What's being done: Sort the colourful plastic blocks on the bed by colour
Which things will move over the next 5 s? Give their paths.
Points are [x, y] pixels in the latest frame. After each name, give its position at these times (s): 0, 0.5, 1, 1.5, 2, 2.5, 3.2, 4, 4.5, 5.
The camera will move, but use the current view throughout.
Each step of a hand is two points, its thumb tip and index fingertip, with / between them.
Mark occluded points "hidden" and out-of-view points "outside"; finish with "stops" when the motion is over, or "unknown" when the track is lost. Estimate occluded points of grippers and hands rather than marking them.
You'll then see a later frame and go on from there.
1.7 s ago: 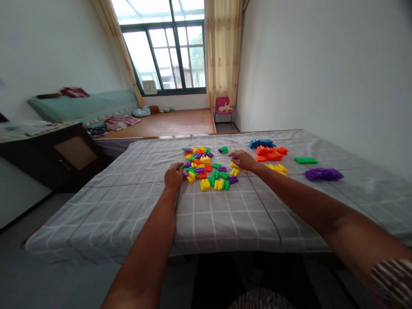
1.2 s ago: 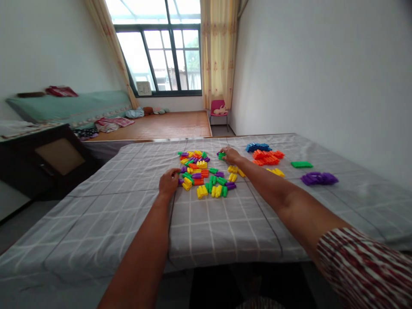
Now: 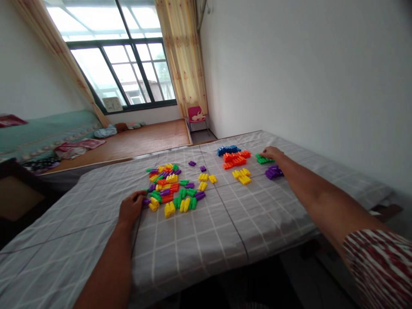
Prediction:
purple block: [200, 196] [200, 196] [200, 196] [200, 196] [200, 196] [200, 196] [225, 196] [280, 184] [280, 183] [284, 180]
right hand: [260, 154]/[264, 155] [271, 166]/[278, 165] [274, 164]/[276, 163] [276, 162]/[281, 161] [290, 164]/[290, 167] [249, 167]/[248, 166] [229, 194]/[221, 194] [283, 188]/[275, 184] [291, 182]/[284, 177] [280, 183]/[283, 180]

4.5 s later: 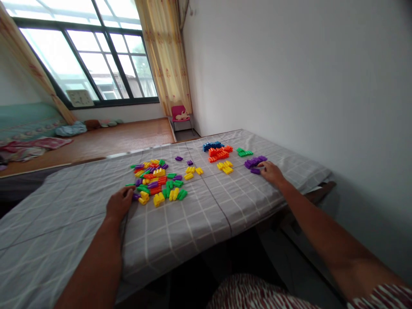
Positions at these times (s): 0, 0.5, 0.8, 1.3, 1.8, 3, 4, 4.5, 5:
purple block: [190, 163] [190, 163] [190, 163] [190, 163] [189, 162] [259, 163] hidden hidden hidden
purple block: [178, 178] [178, 178] [178, 178] [178, 178] [178, 178] [178, 178] [201, 174] [270, 165] [256, 160]
right hand: [264, 169]/[259, 166] [256, 171]/[258, 169] [255, 170]/[259, 167] [201, 174]/[198, 170] [189, 166]/[189, 162] [254, 163]/[254, 162] [201, 174]/[201, 172] [271, 164]/[273, 164] [257, 157]/[255, 154]

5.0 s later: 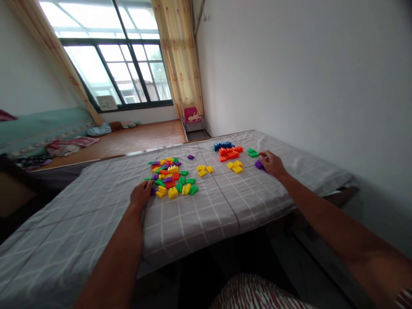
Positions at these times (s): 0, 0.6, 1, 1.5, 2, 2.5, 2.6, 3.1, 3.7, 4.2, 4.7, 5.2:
wide yellow block: [173, 169] [173, 169] [172, 172] [182, 172] [224, 156] [225, 167] [226, 167] [227, 174] hidden hidden hidden hidden
wide yellow block: [173, 192] [173, 192] [173, 192] [173, 192] [173, 192] [173, 192] [173, 192] [173, 192] [173, 192] [171, 197] [221, 164] [222, 166]
right hand: [264, 158]/[262, 154] [198, 173]/[199, 168] [176, 173]/[173, 168] [185, 176]/[181, 171] [224, 161]/[221, 157] [226, 171]/[222, 166] [226, 170]/[221, 165] [226, 177]/[222, 172] [199, 181]/[195, 178] [174, 202]/[168, 197] [222, 167]/[220, 164] [204, 170]/[201, 168]

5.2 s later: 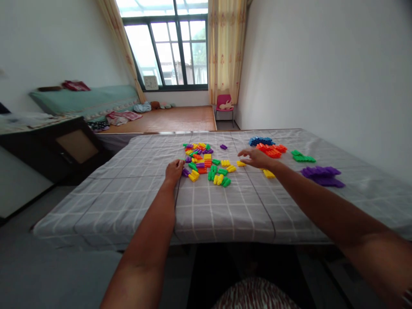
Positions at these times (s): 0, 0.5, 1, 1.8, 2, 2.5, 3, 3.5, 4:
wide yellow block: [194, 176] [197, 173] [203, 182] [255, 164] stops
small yellow block: [241, 163] [241, 163] [241, 163] [241, 163] [241, 163] [236, 160] [258, 156] [276, 168] hidden
right hand: [242, 162]/[238, 159] [198, 175]/[193, 172] [207, 183]/[199, 179] [256, 167]/[253, 161] [255, 169]/[254, 162] [229, 168]/[228, 162] [256, 162]/[252, 153] [273, 173]/[265, 166] [217, 167]/[218, 162]

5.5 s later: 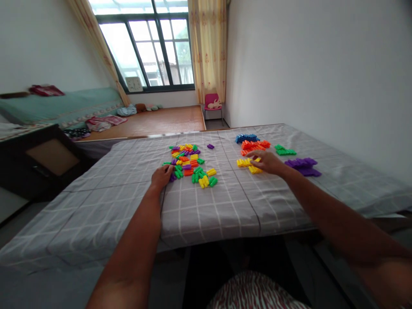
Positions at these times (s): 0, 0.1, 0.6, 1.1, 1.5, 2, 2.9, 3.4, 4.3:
yellow block: [204, 182] [204, 182] [207, 177] [229, 178] [250, 154] [249, 160] hidden hidden hidden
small yellow block: [211, 173] [211, 173] [211, 173] [211, 173] [211, 173] [211, 173] [227, 175] [233, 174] [242, 172]
green block: hidden hidden hidden [203, 177] [203, 177] [203, 177] [203, 177] [203, 177] [220, 156]
right hand: [250, 165]/[244, 161] [231, 174]/[225, 169] [211, 177]/[209, 177] [231, 183]/[224, 175] [249, 159]/[246, 154] [250, 164]/[245, 156] [229, 180]/[224, 177] [232, 172]/[228, 167] [222, 161]/[217, 154]

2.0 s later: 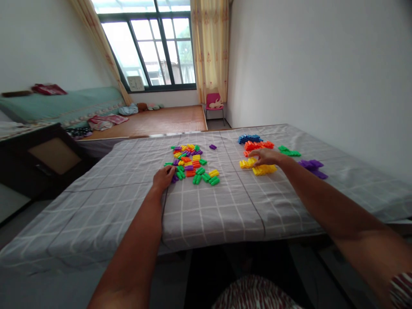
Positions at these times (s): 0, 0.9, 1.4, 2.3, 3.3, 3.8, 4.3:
small yellow block: [214, 173] [231, 176] [236, 175] [245, 173] stops
green block: [207, 178] [207, 178] [207, 178] [224, 156] [283, 148] hidden hidden
green block: hidden hidden hidden [197, 148] [197, 148] [197, 148] [207, 152]
right hand: [254, 165]/[248, 157] [232, 181]/[227, 178] [236, 173]/[231, 168] [225, 162]/[220, 155] unknown

